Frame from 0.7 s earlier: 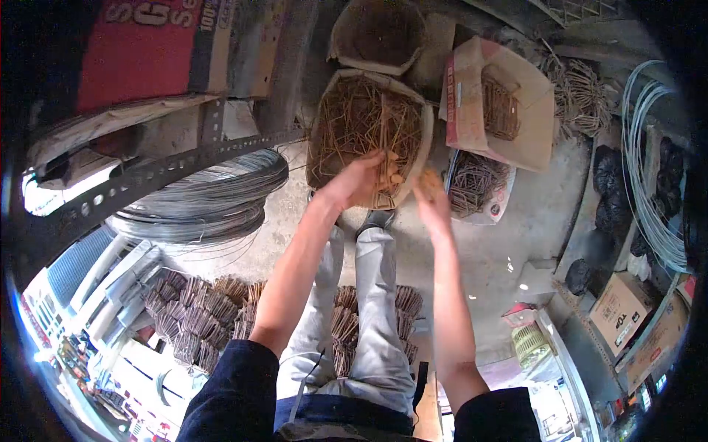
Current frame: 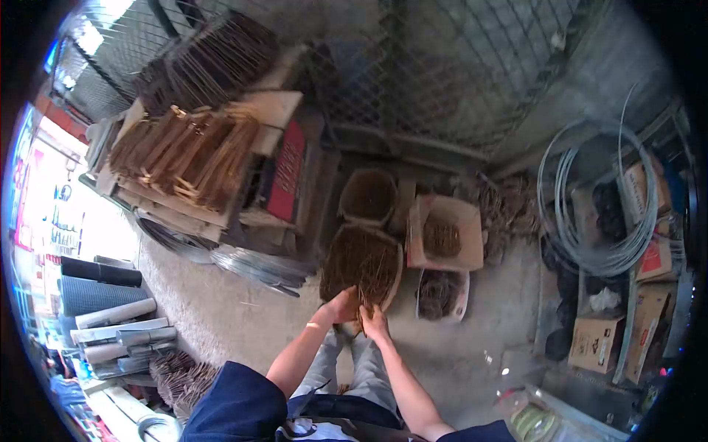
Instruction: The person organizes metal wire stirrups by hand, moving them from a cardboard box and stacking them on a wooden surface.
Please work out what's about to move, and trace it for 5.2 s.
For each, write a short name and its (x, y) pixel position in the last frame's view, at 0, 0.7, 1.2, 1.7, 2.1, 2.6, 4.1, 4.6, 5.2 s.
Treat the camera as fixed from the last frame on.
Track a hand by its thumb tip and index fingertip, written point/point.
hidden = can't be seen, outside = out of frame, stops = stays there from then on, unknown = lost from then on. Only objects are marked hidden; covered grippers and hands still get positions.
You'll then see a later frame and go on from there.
small bunch of rusty wire stirrups: (366, 290) (353, 284) (334, 263) (207, 149) (172, 124) (201, 149) hidden hidden hidden
left hand: (358, 285)/(373, 296) (360, 247)/(368, 269) (336, 268)/(312, 228) (218, 167)/(258, 184) (167, 125)/(181, 126) (195, 143)/(188, 125) (368, 293)/(363, 294) (354, 303)/(351, 303) (352, 303)/(351, 294)
right hand: (361, 306)/(370, 304) (357, 297)/(361, 284) (350, 244)/(338, 254) (176, 132)/(173, 145) (165, 133)/(175, 143) (203, 165)/(228, 165) (393, 305)/(395, 313) (377, 285)/(381, 289) (373, 274)/(377, 275)

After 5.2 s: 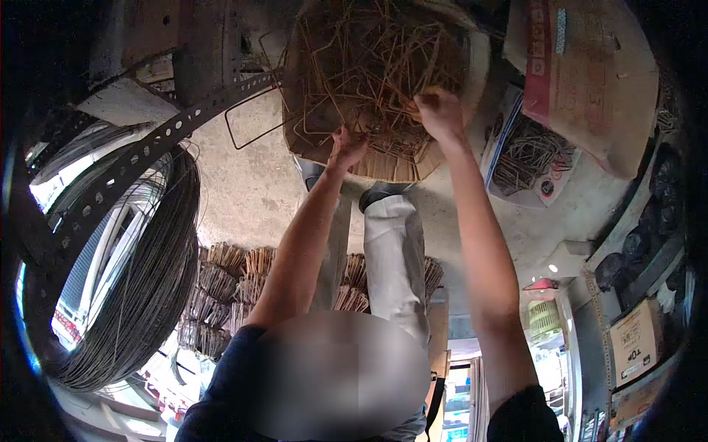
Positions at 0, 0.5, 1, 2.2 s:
rusty rectangular wire stirrup: (412, 80) (441, 137) (475, 146) hidden
left hand: (362, 139)/(358, 120) (380, 115)/(363, 115) (415, 83)/(419, 87) unknown
right hand: (413, 95)/(422, 97) (459, 162)/(459, 157) (486, 191)/(481, 187) unknown

